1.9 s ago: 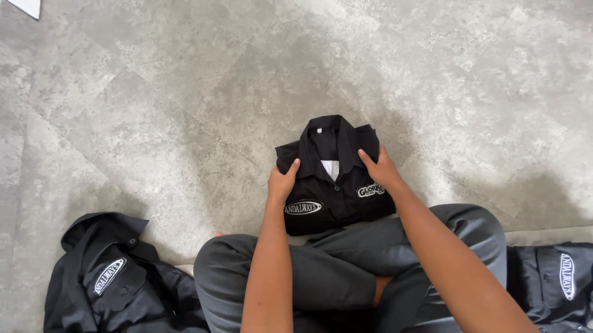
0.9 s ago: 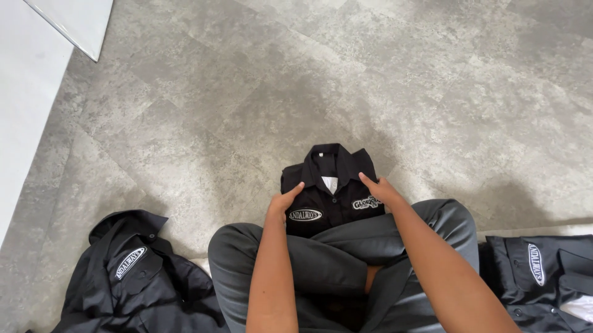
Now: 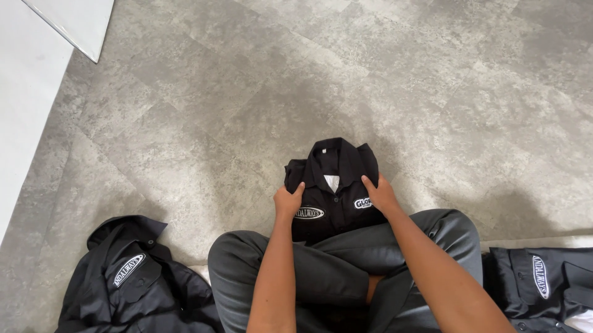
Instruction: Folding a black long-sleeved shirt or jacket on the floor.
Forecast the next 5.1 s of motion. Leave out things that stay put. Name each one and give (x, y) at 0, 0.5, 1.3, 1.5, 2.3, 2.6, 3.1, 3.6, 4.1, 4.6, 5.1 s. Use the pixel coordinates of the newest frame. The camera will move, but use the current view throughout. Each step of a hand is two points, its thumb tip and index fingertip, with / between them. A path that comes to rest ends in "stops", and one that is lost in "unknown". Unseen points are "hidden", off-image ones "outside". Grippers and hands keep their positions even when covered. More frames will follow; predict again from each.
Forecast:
folded black collared shirt with chest patches: (334, 194) (423, 149) (577, 331) outside (570, 332) outside outside outside outside outside outside
left hand: (302, 183)/(296, 188) (390, 125)/(379, 131) (568, 267)/(537, 246) (551, 268)/(543, 245) (565, 271)/(510, 255) (578, 277)/(518, 258) (575, 296)/(519, 270) outside outside/(577, 306) (559, 309)/(560, 275) (554, 293)/(549, 258)
right hand: (362, 173)/(369, 173) (477, 132)/(479, 143) outside outside outside outside outside outside outside (577, 329)/outside (578, 318)/outside

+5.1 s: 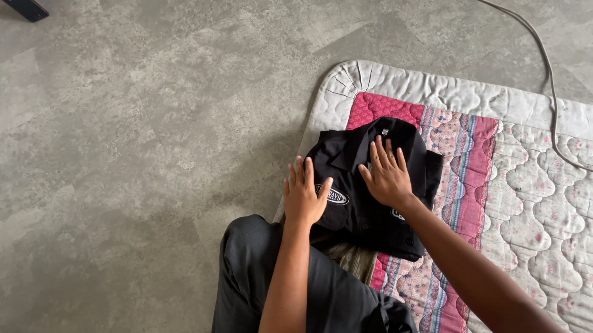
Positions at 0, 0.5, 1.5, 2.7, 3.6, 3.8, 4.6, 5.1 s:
left hand: (331, 181)/(308, 159) (329, 182)/(303, 168) (329, 186)/(306, 170) (336, 187)/(314, 169) (370, 224)/(355, 184) (368, 224)/(356, 186) (354, 223)/(340, 192) (354, 220)/(341, 191)
right hand: (359, 167)/(372, 144) (326, 158)/(331, 133) (408, 241)/(408, 208) (416, 195)/(418, 198) (375, 240)/(379, 206) (369, 239)/(375, 206) stops

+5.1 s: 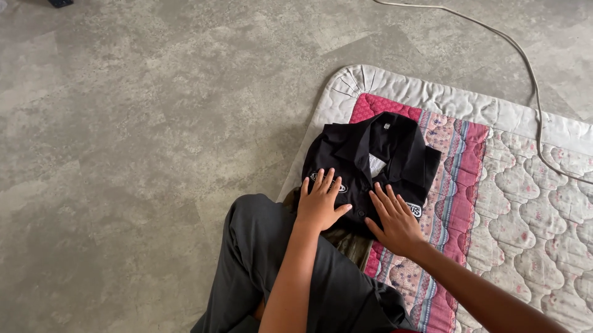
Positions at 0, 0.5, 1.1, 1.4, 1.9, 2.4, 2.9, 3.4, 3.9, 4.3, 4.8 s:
folded black collared shirt with chest patches: (370, 180) (301, 199) hidden hidden hidden hidden hidden hidden hidden hidden hidden
left hand: (350, 206)/(339, 179) outside outside outside outside outside outside outside outside outside outside
right hand: (365, 223)/(369, 193) (265, 230)/(282, 211) outside outside outside outside outside outside outside outside outside

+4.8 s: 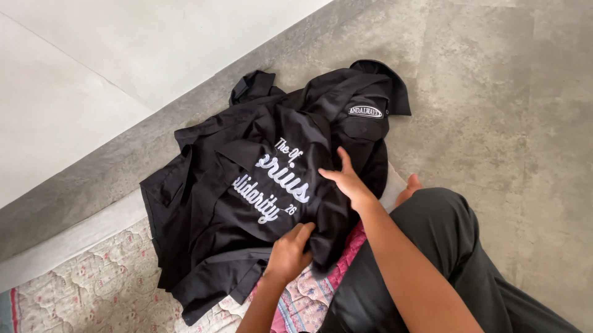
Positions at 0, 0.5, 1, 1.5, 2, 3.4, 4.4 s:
black shirt with white Glorius Solidarity lettering: (264, 202) (265, 196) (269, 193) (284, 193) (431, 147) (586, 234) outside
left hand: (306, 251)/(313, 225) (246, 242)/(252, 226) (225, 241)/(226, 227) (235, 241)/(244, 217) (379, 163)/(387, 145) (522, 195)/(499, 178) outside
right hand: (321, 168)/(339, 148) (336, 168)/(326, 151) (330, 156)/(326, 139) (337, 157)/(326, 140) (530, 159)/(528, 138) outside unknown

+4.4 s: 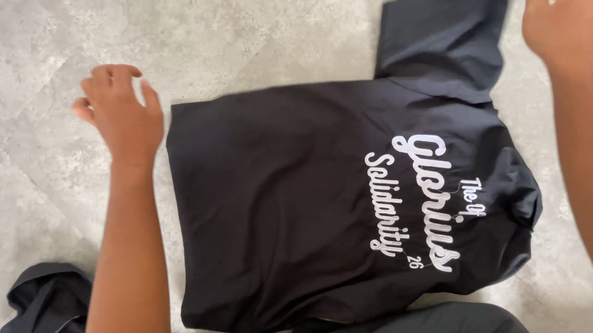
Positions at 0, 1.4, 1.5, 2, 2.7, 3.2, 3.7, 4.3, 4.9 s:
black shirt with white Glorius Solidarity lettering: (347, 203) (334, 237) (334, 236) (340, 231) (340, 255) (341, 249) (334, 209) (332, 207) (319, 161)
left hand: (150, 92)/(147, 84) (207, 295)/(184, 280) (206, 285)/(177, 271) (185, 265)/(182, 266) (198, 293)/(191, 280) (158, 293)/(157, 296) (190, 307)/(174, 287) (251, 271)/(230, 240) (238, 234)/(216, 206)

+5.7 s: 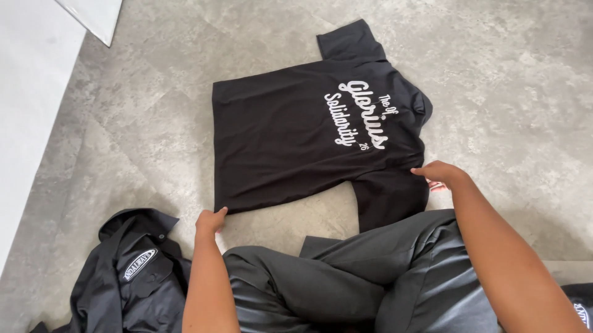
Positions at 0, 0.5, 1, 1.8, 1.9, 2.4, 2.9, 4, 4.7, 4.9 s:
left hand: (225, 211)/(210, 215) (221, 215)/(216, 215) (225, 213)/(214, 217) (226, 216)/(213, 214) (228, 214)/(215, 214) (235, 200)/(217, 188) (257, 174)/(240, 165) (256, 217)/(248, 214) stops
right hand: (413, 169)/(426, 173) (424, 178)/(436, 181) (418, 164)/(430, 167) (428, 154)/(434, 151) (417, 151)/(423, 144) (377, 158)/(382, 141) (366, 150)/(373, 134) (412, 187)/(424, 187) (418, 199)/(424, 203) (423, 199)/(430, 209)

